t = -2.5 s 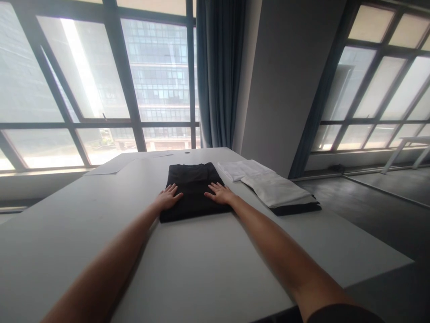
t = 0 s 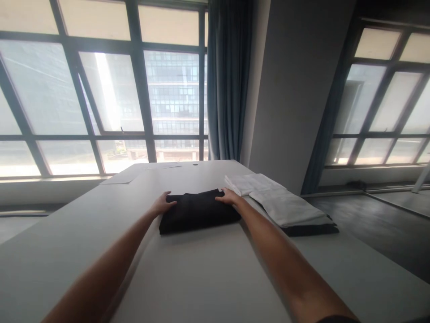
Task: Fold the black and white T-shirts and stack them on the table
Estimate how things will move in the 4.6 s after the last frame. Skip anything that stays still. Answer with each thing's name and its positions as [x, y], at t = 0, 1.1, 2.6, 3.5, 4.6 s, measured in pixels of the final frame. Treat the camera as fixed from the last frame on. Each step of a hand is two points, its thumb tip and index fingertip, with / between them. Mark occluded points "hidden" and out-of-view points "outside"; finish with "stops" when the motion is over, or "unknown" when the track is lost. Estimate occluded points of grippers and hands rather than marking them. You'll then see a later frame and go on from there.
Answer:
plain black T-shirt: [198, 212] [199, 207] [196, 209] [196, 211] [223, 179]
left hand: [177, 198]/[172, 191] [191, 207]/[187, 200] [172, 216]/[171, 209] [164, 215]/[167, 213] [180, 207]/[180, 202]

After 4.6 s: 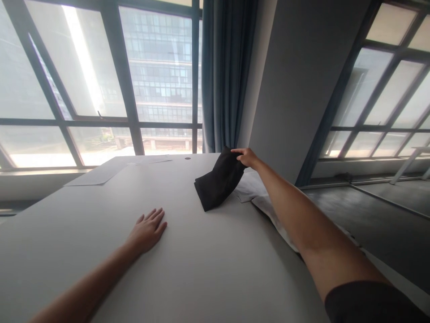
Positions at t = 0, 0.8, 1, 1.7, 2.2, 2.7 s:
plain black T-shirt: [220, 181] [254, 178] [248, 181] stops
left hand: [166, 222]/[167, 212] [165, 222]/[164, 211] [164, 223]/[164, 213] [166, 228]/[163, 217] [162, 231]/[162, 223] [158, 303]/[157, 269]
right hand: [238, 159]/[231, 151] [234, 189]/[237, 182] [212, 212]/[215, 198] [204, 220]/[209, 209] [205, 222]/[210, 211] [203, 226]/[204, 225]

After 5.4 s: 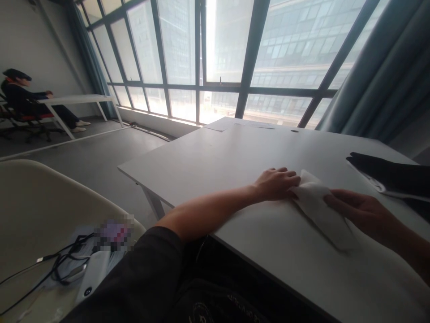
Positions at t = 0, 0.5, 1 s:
white T-shirt: [319, 206] [326, 197] [297, 194]
left hand: [299, 192]/[297, 187] [296, 180]/[291, 176] [289, 172]/[289, 173]

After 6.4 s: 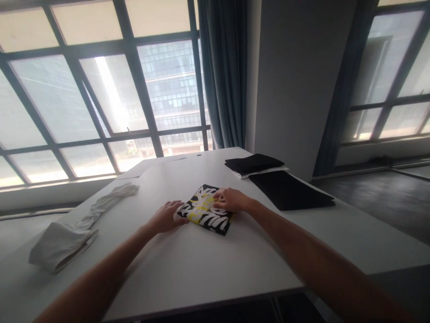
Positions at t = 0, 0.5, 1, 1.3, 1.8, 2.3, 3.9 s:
black T-shirt with white and yellow print: [206, 209] [206, 200] [191, 214] [186, 206] [172, 208] [175, 201] hidden
left hand: [185, 219]/[183, 205] [183, 210]/[184, 212] [175, 209]/[181, 200] [153, 194]/[155, 191] [128, 189]/[131, 187] [139, 199]/[142, 194] unknown
right hand: [215, 207]/[214, 200] [222, 183]/[219, 181] [198, 214]/[195, 206] [215, 185]/[216, 185] [219, 216]/[221, 213] [220, 206]/[222, 206] [266, 185]/[268, 185]

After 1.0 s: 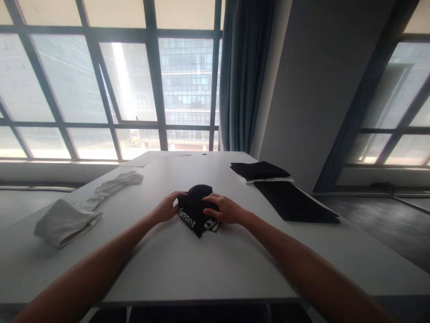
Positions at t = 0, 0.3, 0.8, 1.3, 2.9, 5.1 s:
black T-shirt with white and yellow print: [199, 210] [194, 202] [181, 202] [183, 195] hidden [105, 194]
plain black T-shirt: [296, 201] [296, 201] [296, 201] [296, 201] [296, 201] [196, 211]
left hand: [180, 203]/[187, 195] [161, 186]/[163, 182] [137, 177]/[139, 175] [145, 188]/[149, 184] unknown
right hand: [204, 211]/[201, 203] [223, 186]/[223, 185] [225, 216]/[226, 214] [225, 207]/[226, 207] [271, 193]/[273, 194] [203, 217]/[200, 210]

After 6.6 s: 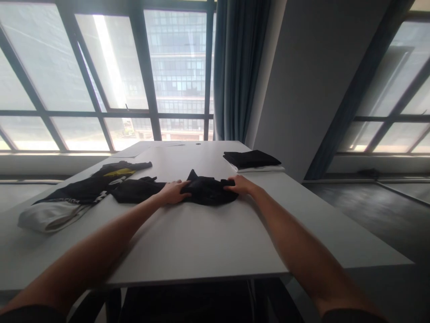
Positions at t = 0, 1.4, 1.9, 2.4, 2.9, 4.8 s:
plain black T-shirt: [251, 159] [251, 159] [251, 159] [250, 157] [201, 163] [160, 191]
plain black T-shirt: [185, 190] hidden [124, 166] stops
right hand: [224, 190]/[226, 187] [229, 188]/[234, 187] [239, 168]/[241, 162] [245, 158]/[245, 158] [200, 128]/[202, 117] [218, 202]/[218, 202]

